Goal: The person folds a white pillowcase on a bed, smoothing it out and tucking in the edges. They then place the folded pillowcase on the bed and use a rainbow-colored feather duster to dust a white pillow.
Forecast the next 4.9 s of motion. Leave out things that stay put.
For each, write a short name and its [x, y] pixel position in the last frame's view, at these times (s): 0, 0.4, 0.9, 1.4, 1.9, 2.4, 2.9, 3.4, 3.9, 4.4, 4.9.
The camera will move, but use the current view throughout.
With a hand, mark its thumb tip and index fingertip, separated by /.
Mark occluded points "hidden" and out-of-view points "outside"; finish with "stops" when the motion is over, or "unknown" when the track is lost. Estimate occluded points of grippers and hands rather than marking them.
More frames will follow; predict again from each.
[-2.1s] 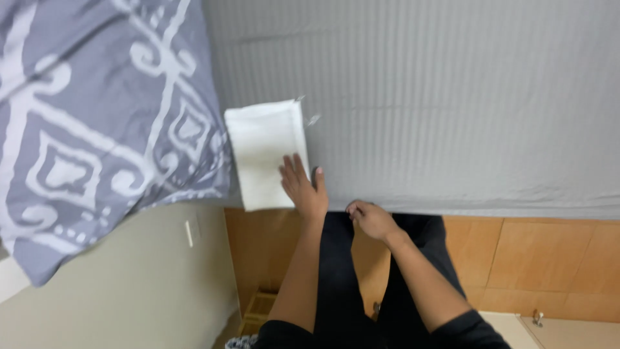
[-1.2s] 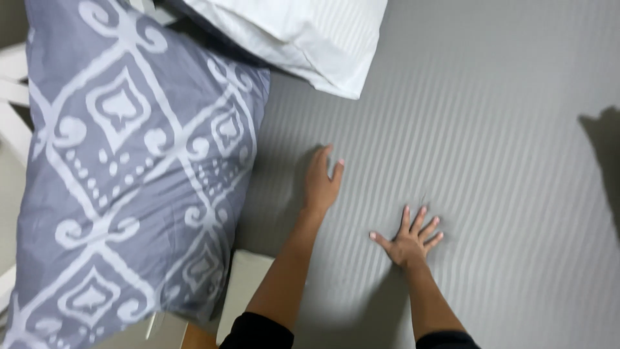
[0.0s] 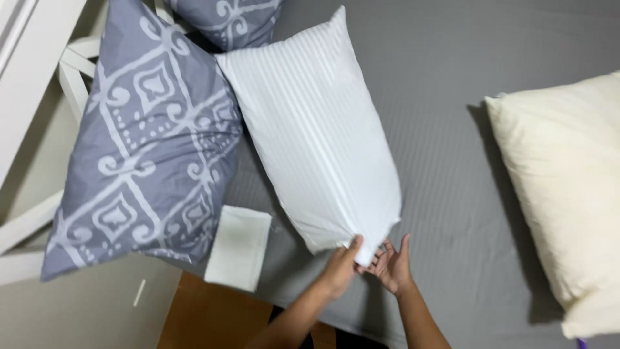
white striped pillow: [315, 141] [382, 224] [389, 185] [389, 237] [389, 237] [389, 237] [385, 252] [396, 237] [395, 242] [401, 242] [390, 247]
rainbow feather duster: [582, 343] [582, 343] [582, 343] [582, 343] [582, 343] outside [577, 314] [406, 266] [398, 274] [394, 280] [530, 302]
left hand: [361, 235]/[373, 254] outside [515, 339]/[503, 329] [303, 325]/[293, 310] outside outside/[391, 338] [325, 319]/[307, 314] [320, 308]/[319, 307] [324, 309]/[320, 299] [340, 308]/[343, 303] [357, 300]/[373, 283]
right hand: [403, 232]/[379, 231] [489, 268]/[450, 260] [476, 266]/[457, 253] outside/[340, 348] outside outside outside outside/[462, 344] [434, 337]/[444, 329] [425, 326]/[429, 318] [512, 343]/outside

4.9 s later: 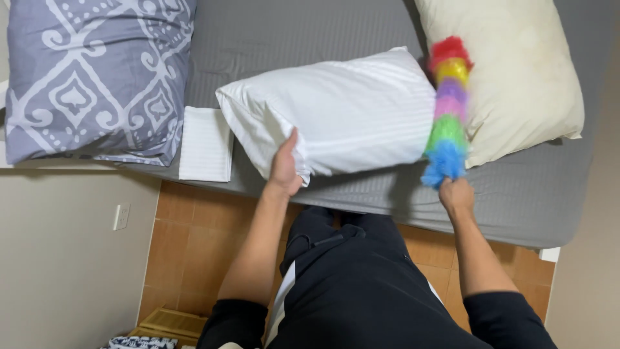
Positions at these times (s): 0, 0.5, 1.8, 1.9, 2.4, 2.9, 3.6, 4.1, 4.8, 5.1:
white striped pillow: [334, 116] [350, 135] [345, 145] [347, 146] [337, 138] [324, 140] [329, 141] [326, 137] stops
rainbow feather duster: [449, 121] [442, 116] [431, 100] [371, 101] [473, 45] [495, 60] [415, 107] [405, 110] [302, 153] [303, 114]
left hand: [294, 131]/[312, 126] [303, 172]/[307, 170] [289, 176]/[298, 174] [290, 171]/[303, 167] [265, 171]/[261, 166] [275, 181]/[271, 183] [275, 176]/[276, 185] [280, 180]/[278, 182] [261, 179]/[267, 182] [254, 202]/[256, 206]
right hand: [441, 179]/[444, 187] [439, 176]/[445, 182] [421, 160]/[424, 139] [398, 168]/[393, 148] [466, 139]/[470, 112] [429, 154]/[435, 132] [425, 166]/[428, 144] [407, 171]/[414, 166] [348, 184]/[346, 180] [352, 179]/[349, 166]

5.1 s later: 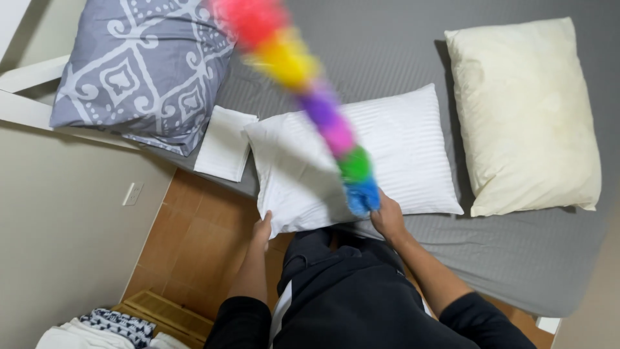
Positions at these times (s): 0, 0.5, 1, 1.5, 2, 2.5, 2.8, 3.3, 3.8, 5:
white striped pillow: [354, 160] [342, 167] [378, 145] [367, 147] [363, 149] [360, 158] [349, 180] [397, 144] [395, 164] [425, 186]
rainbow feather duster: [337, 138] [404, 184] [347, 173] [365, 155] [334, 153] [323, 167] [465, 186] [389, 142] [476, 145] [447, 146]
left hand: [270, 210]/[271, 214] [278, 203]/[270, 209] [298, 161]/[315, 161] [309, 155]/[328, 153] [321, 175]/[329, 171] [333, 209]/[336, 199] [293, 206]/[285, 193] [358, 138]/[357, 124] [360, 192]/[358, 172] [408, 190]/[407, 177]
right hand: [370, 208]/[369, 195] [414, 226]/[419, 231] [402, 236]/[404, 234] [410, 242]/[407, 209] [402, 226]/[394, 197] [406, 214]/[398, 184] [462, 235]/[468, 218] [421, 241]/[424, 209] [474, 241]/[477, 214] [494, 219]/[490, 204]

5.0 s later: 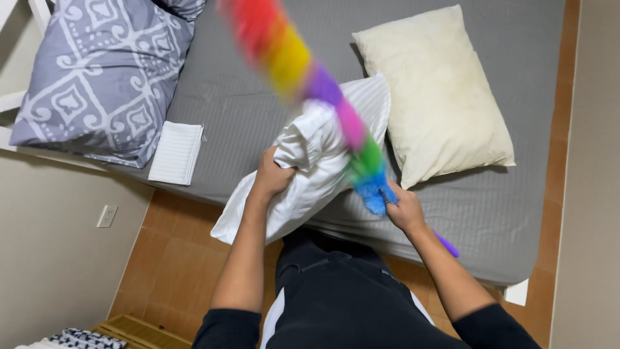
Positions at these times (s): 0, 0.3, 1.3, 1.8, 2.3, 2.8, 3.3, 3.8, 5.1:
white striped pillow: [310, 157] [304, 150] [286, 144] [288, 139] [286, 129] [294, 135] [293, 141] [298, 176] [283, 153]
rainbow feather duster: [347, 126] [378, 122] [377, 129] [333, 169] [397, 171] [404, 175] [390, 172] [375, 127] [357, 140]
left hand: [295, 161]/[295, 151] [288, 166]/[286, 156] [234, 159]/[246, 165] [263, 178]/[271, 176] [265, 154]/[272, 154] [290, 159]/[306, 158] [267, 177]/[282, 173] [241, 254]/[247, 260] [225, 178]/[243, 171]
right hand: [393, 184]/[390, 172] [395, 175]/[394, 173] [399, 189]/[400, 188] [376, 209]/[376, 212] [394, 214]/[399, 232] [392, 217]/[397, 238] [390, 218]/[397, 238] [405, 158]/[412, 147] [372, 180]/[369, 167]

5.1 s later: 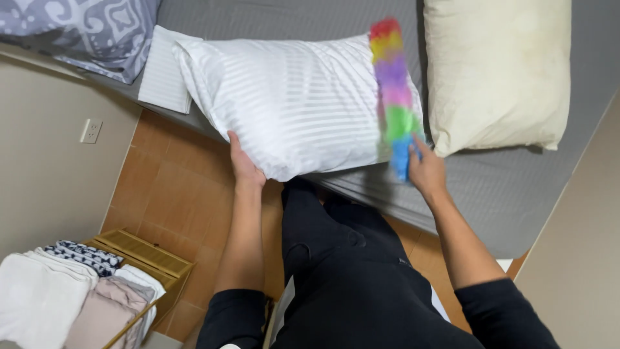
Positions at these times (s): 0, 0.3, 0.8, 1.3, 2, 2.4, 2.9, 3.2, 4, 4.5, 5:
white striped pillow: [300, 105] [308, 105] [296, 95] [307, 104] [301, 84] outside [360, 42] [360, 42] [354, 25] [340, 71] [339, 78]
rainbow feather duster: [397, 102] [325, 124] [308, 71] [304, 106] [412, 94] [482, 86] [448, 105] [380, 88] [403, 103] outside [442, 53]
left hand: [226, 132]/[247, 121] [224, 129]/[244, 116] [228, 129]/[243, 117] [239, 130]/[254, 118] [237, 82]/[240, 77] [318, 30]/[329, 10] [357, 121]/[362, 125] [385, 88]/[400, 101] [309, 110]/[308, 113] [267, 177]/[262, 176] [278, 169]/[253, 169]
right hand: [405, 155]/[405, 138] [364, 172]/[357, 157] [347, 159]/[337, 137] [363, 153]/[356, 137] [419, 148]/[421, 134] [475, 109]/[484, 97] [445, 169]/[438, 162] [399, 164]/[387, 164] [437, 192]/[446, 183] [498, 83]/[508, 67] [459, 119]/[459, 104]

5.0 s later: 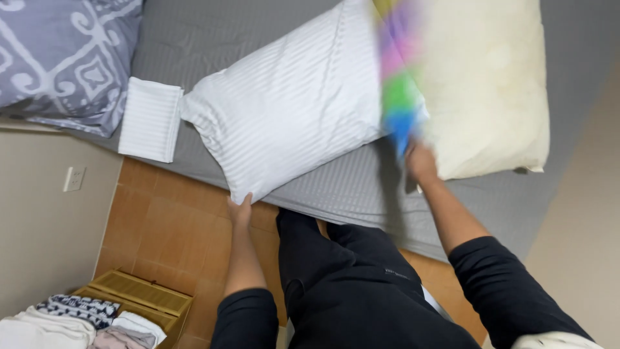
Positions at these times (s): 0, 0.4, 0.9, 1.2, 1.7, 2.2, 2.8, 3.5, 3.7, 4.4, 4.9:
white striped pillow: [300, 102] [293, 104] [290, 91] [273, 89] [254, 92] [256, 101] [259, 93] [257, 94] [267, 87] [271, 97] [263, 97]
rainbow feather duster: [398, 73] [527, 53] [494, 17] [362, 25] [335, 18] [255, 60] [249, 121] [251, 89] [212, 138] [228, 113] [355, 69]
left hand: [250, 195]/[226, 196] [235, 181]/[238, 183] [223, 154]/[240, 150] [224, 157]/[237, 149] [214, 150]/[230, 138] [226, 192]/[229, 194] [205, 196]/[210, 193] [220, 150]/[237, 147] [217, 137]/[236, 131] [227, 157]/[236, 156] [216, 159]/[234, 153]
right hand: [420, 136]/[420, 121] [453, 144]/[458, 130] [424, 113]/[430, 96] [392, 93]/[395, 72] [365, 94]/[367, 74] [293, 131]/[284, 113] [286, 181]/[277, 168] [286, 158]/[284, 139] [286, 182]/[277, 163] [296, 156]/[284, 140] [338, 155]/[339, 137]

